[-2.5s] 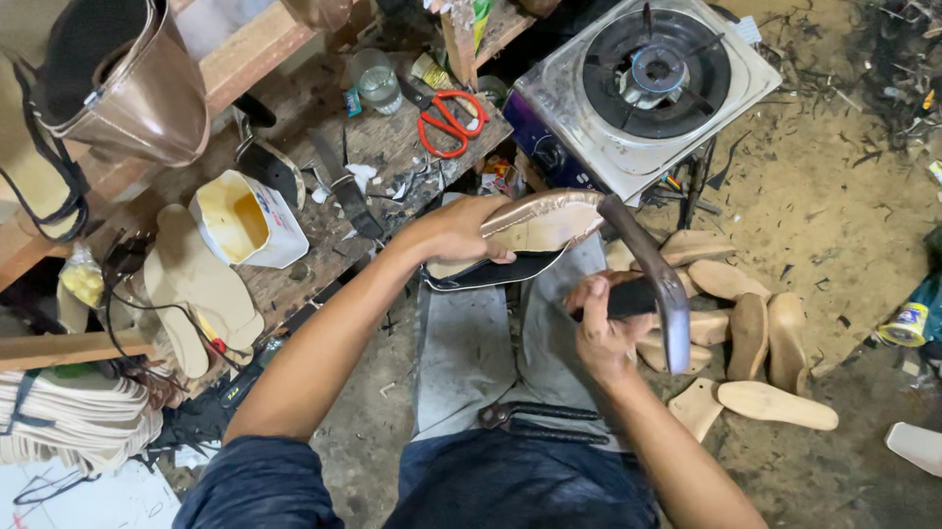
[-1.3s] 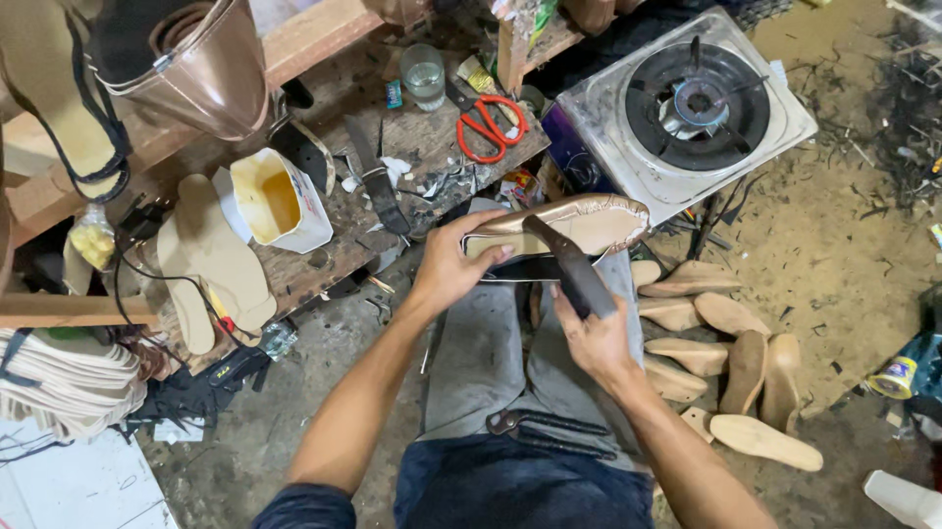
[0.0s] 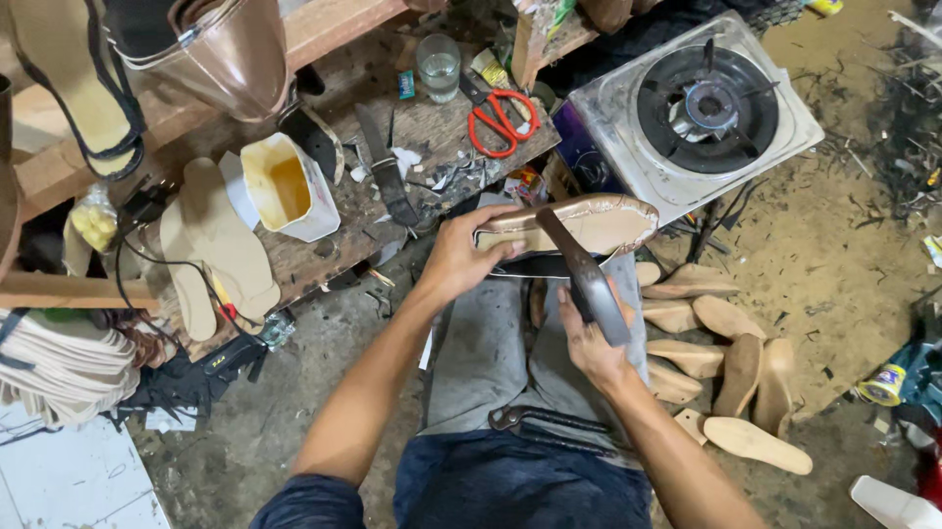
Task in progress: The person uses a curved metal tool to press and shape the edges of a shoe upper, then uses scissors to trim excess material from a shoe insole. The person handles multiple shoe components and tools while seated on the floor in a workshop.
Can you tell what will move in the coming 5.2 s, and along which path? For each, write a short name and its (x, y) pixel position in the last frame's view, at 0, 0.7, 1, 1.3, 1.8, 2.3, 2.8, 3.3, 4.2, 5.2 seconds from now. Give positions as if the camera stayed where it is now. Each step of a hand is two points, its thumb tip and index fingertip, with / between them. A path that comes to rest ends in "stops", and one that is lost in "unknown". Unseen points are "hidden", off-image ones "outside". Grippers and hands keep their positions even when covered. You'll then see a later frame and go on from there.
bronze shoe upper on a wooden last: (570, 231) (566, 219) (567, 229) (555, 235) (644, 223) (768, 18) (751, 10) (625, 160) (546, 212) (546, 209)
curved metal hammer with black handle: (589, 282) (742, 251) (664, 301) (615, 440) (601, 419) stops
black metal pincers: (549, 428) (549, 428) (549, 428) (549, 428) (549, 428) (549, 428) (549, 428) (549, 428) (521, 387) (559, 263)
left hand: (513, 247)/(513, 205) (521, 235)/(518, 198) (518, 252)/(507, 205) (518, 271)/(516, 220) (629, 312)/(608, 207) (508, 290)/(509, 256) (496, 283)/(502, 257) (580, 212)/(570, 178) (530, 227)/(535, 194) (511, 222)/(537, 195)
right hand: (562, 285)/(570, 278) (672, 256)/(664, 260) (640, 323)/(635, 331) (642, 385)/(649, 365) (617, 290)/(628, 240) (733, 76)/outside (755, 97)/(755, 5) (627, 221)/(640, 181) (508, 394)/(500, 378) (546, 267)/(564, 267)

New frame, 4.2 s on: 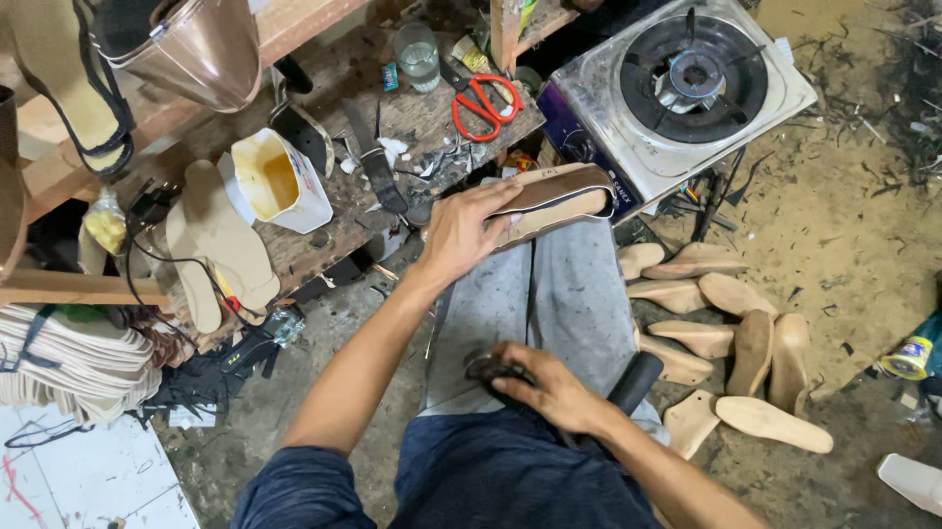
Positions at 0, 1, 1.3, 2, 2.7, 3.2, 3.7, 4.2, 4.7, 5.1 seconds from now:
black metal pincers: (508, 379) (549, 259) (546, 254) (582, 235) (577, 281) (551, 305) (524, 286) (508, 286) stops
left hand: (515, 221)/(518, 188) (497, 217)/(521, 189) (524, 212)/(525, 177) (547, 205)/(551, 165) (575, 186)/(571, 153) (499, 262)/(512, 200) (487, 265)/(505, 214) (482, 271)/(501, 217) (474, 265)/(492, 217) (472, 251)/(483, 210)
right hand: (497, 387)/(490, 371) (533, 260)/(552, 260) (534, 254)/(553, 250) (572, 242)/(588, 231) (589, 300)/(593, 296) (544, 306)/(527, 307) (507, 286)/(518, 273) (509, 298)/(519, 281) (513, 308)/(513, 290) (527, 301)/(524, 285)

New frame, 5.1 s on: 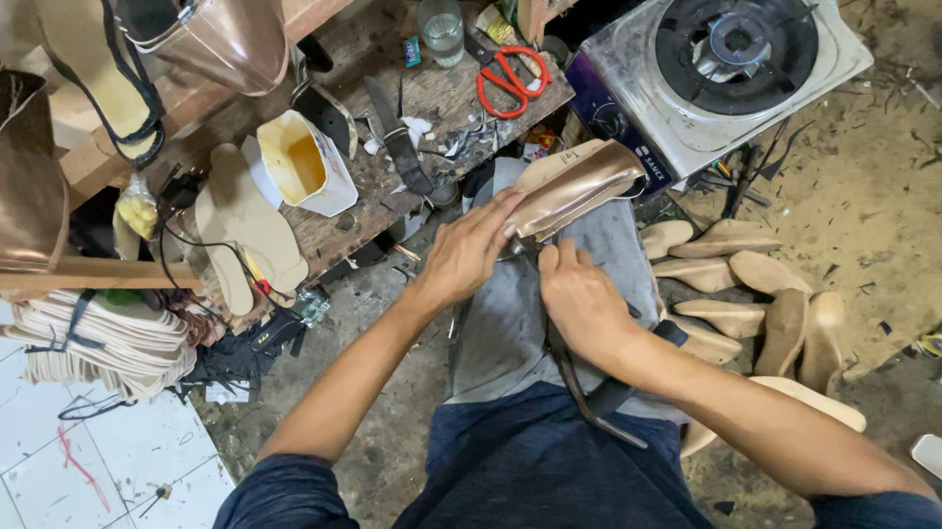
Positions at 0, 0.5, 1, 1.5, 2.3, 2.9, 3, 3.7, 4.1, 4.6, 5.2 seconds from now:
bronze shoe upper on a wooden last: (567, 191) (577, 187) (580, 185) (584, 182) (588, 195) (610, 213) (606, 210) (601, 214) (601, 215) (595, 217) (591, 217)
curved metal hammer with black handle: (606, 397) (606, 397) (606, 397) (606, 397) (637, 416) (706, 302) (620, 264) (575, 282) (659, 304) (666, 254) (717, 231)
black metal pincers: (536, 264) (544, 265) (556, 259) (556, 257) (555, 398) stops
left hand: (509, 231)/(520, 188) (523, 230)/(533, 182) (531, 227)/(540, 175) (544, 221)/(550, 167) (546, 260)/(554, 179) (568, 255)/(568, 210) (564, 256)/(567, 212) (548, 258)/(559, 214) (557, 260)/(555, 223) stops
right hand: (563, 281)/(560, 265) (568, 279)/(569, 266) (573, 276)/(574, 263) (562, 268)/(575, 260) (669, 417)/(634, 387) (632, 309)/(663, 279) (614, 297)/(630, 280) (590, 309)/(599, 282) (604, 302)/(609, 293) (635, 273)/(646, 266) (678, 240)/(689, 231)

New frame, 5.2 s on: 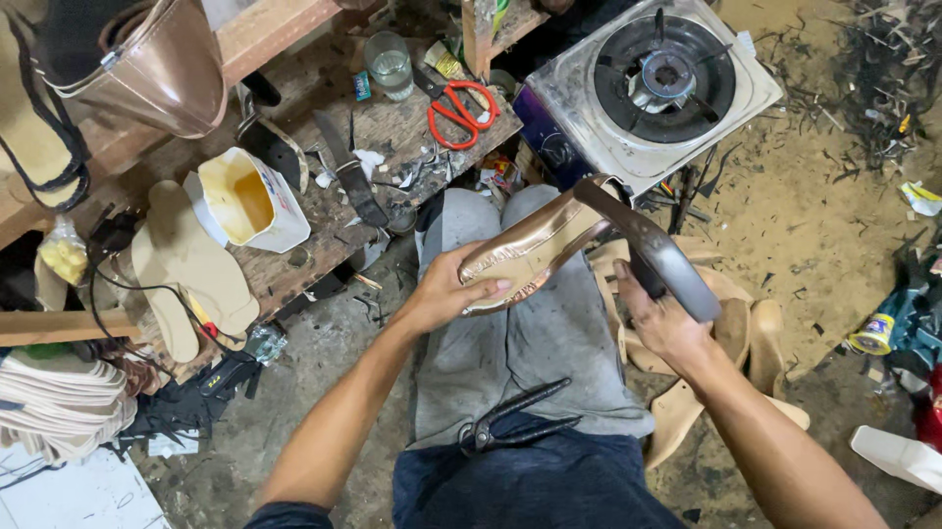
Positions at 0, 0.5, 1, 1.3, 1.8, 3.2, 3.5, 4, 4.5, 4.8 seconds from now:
bronze shoe upper on a wooden last: (537, 245) (549, 240) (545, 228) (553, 225) (550, 219) (545, 217) (540, 218) (538, 214) (539, 226) (546, 274)
curved metal hammer with black handle: (652, 257) (554, 315) (573, 364) (592, 335) (534, 315) (562, 294) (553, 310) (502, 299) (580, 424) (597, 411)
left hand: (504, 288)/(503, 249) (505, 292)/(505, 252) (488, 279)/(501, 229) (487, 271)/(506, 214) (476, 268)/(496, 206) (496, 272)/(494, 207) (492, 269)/(491, 208) (493, 258)/(491, 204) (472, 277)/(482, 226) (470, 292)/(503, 252)
right hand: (618, 266)/(628, 257) (550, 327)/(566, 306) (550, 371)/(562, 355) (554, 338)/(560, 334) (519, 328)/(528, 319) (535, 306)/(535, 319) (522, 313)/(531, 308) (498, 307)/(508, 294) (590, 402)/(593, 379) (596, 294)/(594, 253)

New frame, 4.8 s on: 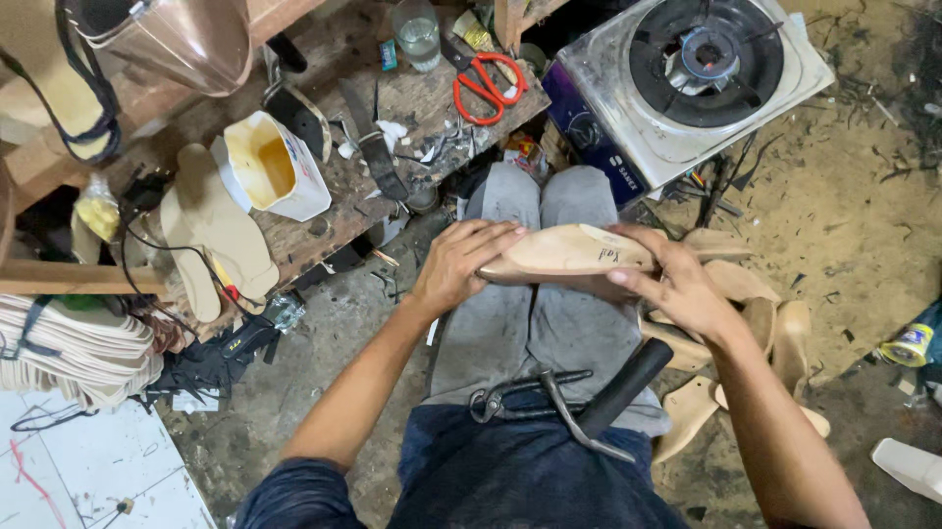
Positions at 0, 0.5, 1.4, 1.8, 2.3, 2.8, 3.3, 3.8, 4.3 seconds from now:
bronze shoe upper on a wooden last: (564, 254) (511, 232) (734, 128) (786, 4) (760, 40) (789, 23) (717, 95) (552, 282) (567, 289)
left hand: (484, 269)/(521, 229) (458, 214)/(537, 211) (499, 243)/(513, 230) (494, 239)/(507, 227) (487, 240)/(498, 228) (491, 241)/(502, 226) (497, 236)/(507, 221) (570, 255)/(535, 169) (580, 279)/(553, 193)
right hand: (614, 278)/(615, 236) (548, 335)/(548, 303) (786, 124)/(709, 119) (754, 70)/outside outside/(758, 14) (749, 79)/outside (745, 70)/(695, 90) (595, 277)/(595, 211) (557, 261)/(568, 186)

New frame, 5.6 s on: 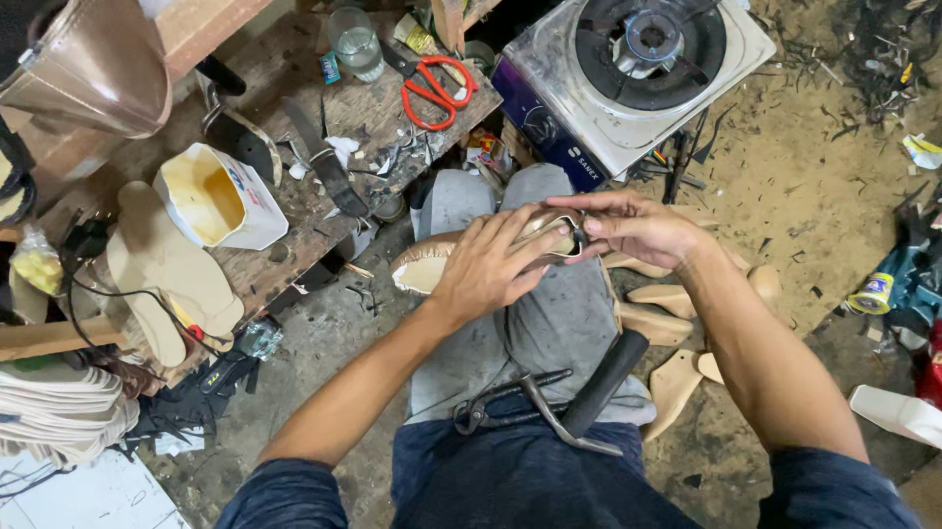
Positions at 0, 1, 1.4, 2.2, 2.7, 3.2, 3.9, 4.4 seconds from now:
bronze shoe upper on a wooden last: (493, 250) (482, 239) (517, 228) (505, 312) (669, 119) outside (522, 211) (511, 233)
black metal pincers: (508, 404) (508, 404) (508, 404) (508, 404) (508, 404) (508, 404) (496, 407) (510, 368)
left hand: (539, 273)/(560, 232) (537, 262)/(532, 206) (553, 246)/(509, 180) (514, 329)/(481, 278) (496, 255)/(479, 198) (453, 260)/(456, 246) (550, 247)/(547, 153) (563, 222)/(558, 178)
right hand: (590, 225)/(551, 205) (565, 225)/(545, 201) (523, 274)/(556, 191) (524, 348)/(571, 242) (691, 137)/(635, 130) (687, 78)/outside (505, 406)/(507, 380) (516, 381)/(497, 366)

